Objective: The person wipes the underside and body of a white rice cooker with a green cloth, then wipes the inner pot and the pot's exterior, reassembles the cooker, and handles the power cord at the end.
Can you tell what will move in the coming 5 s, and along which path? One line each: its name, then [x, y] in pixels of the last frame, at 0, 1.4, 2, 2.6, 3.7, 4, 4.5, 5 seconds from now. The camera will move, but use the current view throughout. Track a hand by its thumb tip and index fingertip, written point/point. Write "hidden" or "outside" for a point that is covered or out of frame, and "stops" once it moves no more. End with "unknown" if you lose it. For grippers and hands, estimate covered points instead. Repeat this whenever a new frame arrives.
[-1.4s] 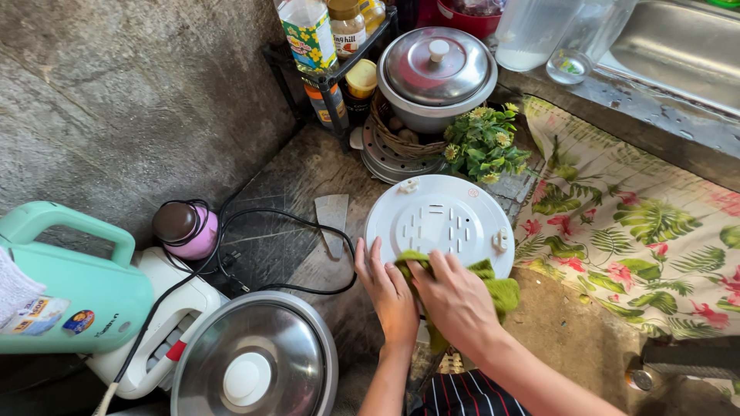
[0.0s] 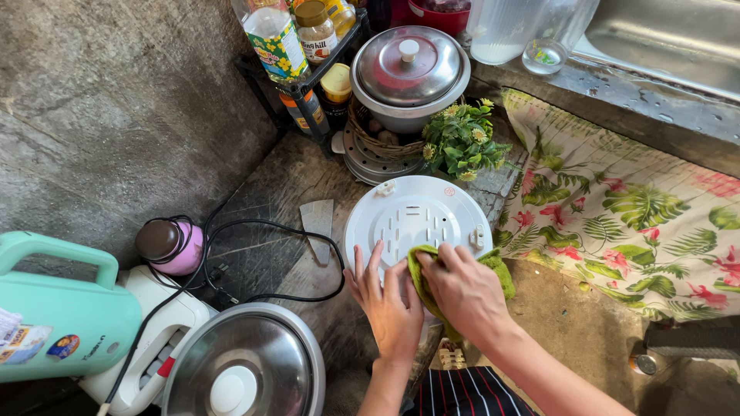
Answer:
green cloth: [472, 283] [470, 283] [451, 294] [453, 292] [459, 276] stops
left hand: [407, 275]/[406, 264] [410, 276]/[365, 257] [392, 282]/[385, 260] [416, 271]/[412, 252] [420, 283]/[418, 256] stops
right hand: [429, 270]/[425, 250] [406, 255]/[414, 256] [421, 270]/[425, 259] [446, 276]/[438, 257] [439, 250]/[438, 238] [438, 241]/[436, 235] [446, 257]/[439, 240] [455, 242]/[456, 230]

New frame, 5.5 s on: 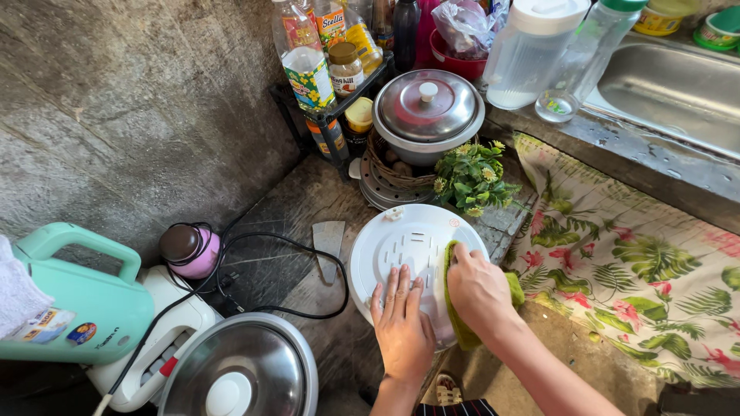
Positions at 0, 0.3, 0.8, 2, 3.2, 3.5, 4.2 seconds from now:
green cloth: [468, 298] [463, 287] [462, 320] [473, 355] [483, 311] [483, 334] [410, 354]
left hand: [417, 311]/[417, 280] [414, 313]/[418, 283] [417, 311]/[417, 279] [416, 307]/[417, 281] [467, 277]/[474, 258] [388, 284]/[377, 263] [372, 293]/[339, 275]
right hand: [457, 274]/[461, 277] [441, 244]/[442, 244] [449, 270]/[450, 267] [479, 322]/[474, 301] [486, 290]/[483, 278] [472, 284]/[476, 267] [383, 297]/[387, 290]

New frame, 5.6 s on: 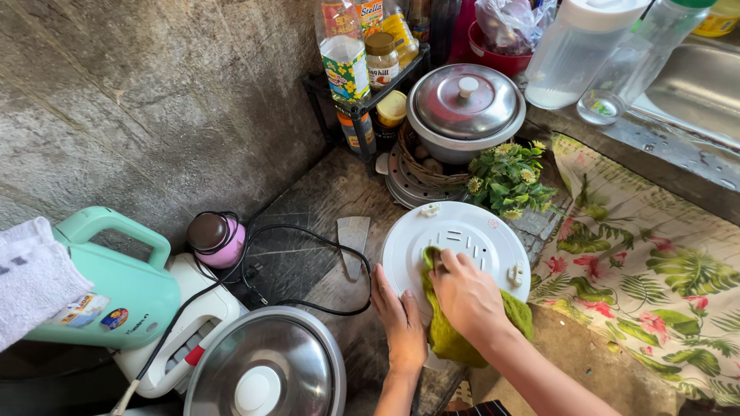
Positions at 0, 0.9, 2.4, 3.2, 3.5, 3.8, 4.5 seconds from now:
green cloth: [465, 319] [471, 317] [487, 330] [484, 321] [487, 363] [500, 345] [473, 370]
right hand: [431, 277]/[441, 279] [436, 293]/[447, 288] [478, 298]/[476, 282] [476, 303]/[476, 295] [468, 302]/[469, 295] [494, 298]/[499, 289] [445, 353]/[442, 343]

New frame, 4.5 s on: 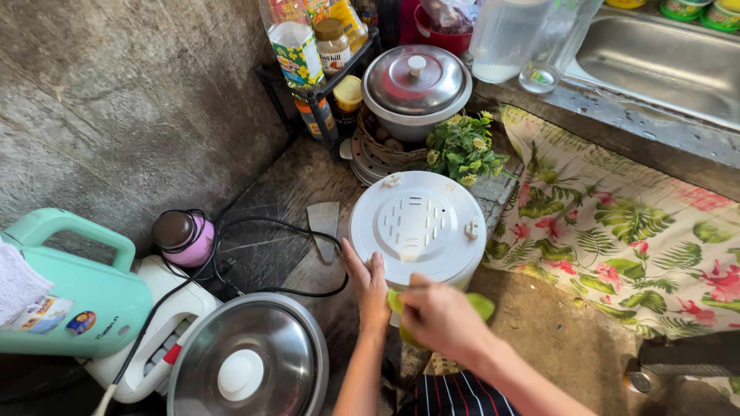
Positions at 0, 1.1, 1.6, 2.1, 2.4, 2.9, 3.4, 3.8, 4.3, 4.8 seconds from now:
green cloth: [439, 315] [446, 271] [446, 269] [446, 257] [449, 258] [449, 248] [444, 261] [452, 264] [456, 259] [463, 257]
left hand: [376, 253]/[343, 240] [390, 265]/[381, 233] [391, 265]/[380, 231] [390, 264]/[380, 229] [390, 261]/[380, 229] [389, 261]/[363, 228] [395, 257]/[364, 226] [421, 237]/[391, 212] [416, 236]/[392, 209] [414, 236]/[392, 208]
right hand: [412, 304]/[410, 296] [434, 218]/[433, 210] [429, 221]/[426, 208] [414, 210]/[409, 198] [432, 206]/[427, 188] [390, 231]/[378, 221] [400, 248]/[393, 248] [448, 224]/[452, 218] [455, 207]/[448, 195] [459, 206]/[452, 197]

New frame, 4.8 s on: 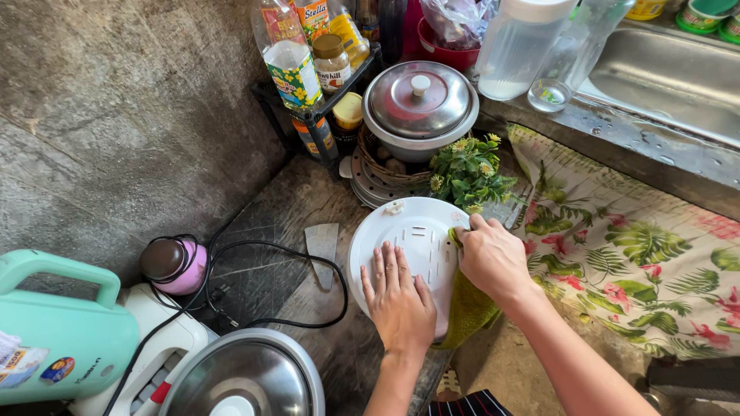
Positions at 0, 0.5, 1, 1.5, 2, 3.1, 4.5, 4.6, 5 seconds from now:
white rice cooker body: [416, 265] [418, 264] [416, 268] [407, 272] [407, 277] [421, 277] [437, 247] stops
green cloth: [468, 298] [467, 299] [458, 335] [449, 356] [451, 344] [449, 375] [381, 250] [384, 251] [375, 245]
left hand: [416, 278]/[393, 246] [417, 276]/[394, 245] [418, 279]/[411, 249] [428, 292]/[417, 260] [426, 294]/[416, 262] [438, 331]/[436, 302] [387, 214]/[391, 213] [389, 212]/[392, 209] [378, 209]/[374, 204]
right hand: [465, 243]/[457, 232] [459, 247]/[456, 231] [451, 290]/[461, 270] [447, 301]/[454, 282] [444, 304]/[449, 286] [447, 334]/[455, 309] [463, 265]/[454, 232] stops

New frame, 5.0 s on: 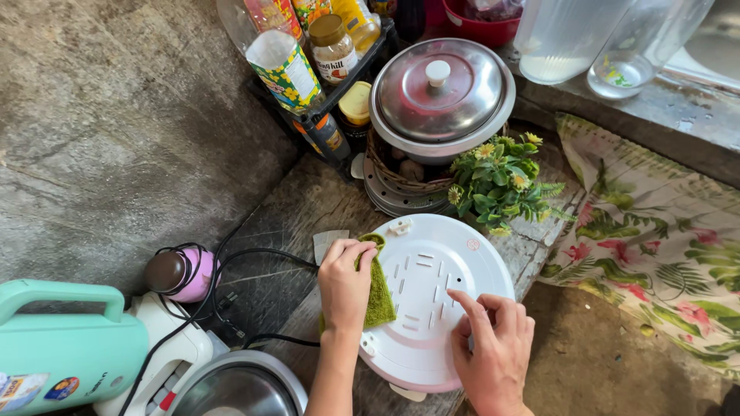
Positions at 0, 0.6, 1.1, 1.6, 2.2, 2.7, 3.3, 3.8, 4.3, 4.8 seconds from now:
white rice cooker body: [432, 303] [428, 318] [425, 311] [423, 358] [408, 341] [406, 344] [426, 336] [423, 349] outside [423, 341]
green cloth: [368, 291] [352, 319] [358, 363] [325, 391] outside [331, 382] [352, 404] [358, 413] outside [572, 412]
left hand: [372, 248]/[369, 242] [343, 282]/[340, 279] [331, 299]/[353, 291] [303, 359]/[311, 336] [302, 370]/[337, 342] [310, 349]/[330, 325] [343, 378]/[334, 338] [337, 401]/[329, 363] outside [337, 327]/[318, 307]
right hand: [464, 327]/[456, 290] [474, 327]/[483, 301] [511, 292]/[486, 286] [517, 298]/[488, 281] [517, 294]/[525, 237] [493, 268]/[472, 272] [485, 260]/[460, 263] [503, 259]/[490, 255] outside [564, 387]/[583, 393]

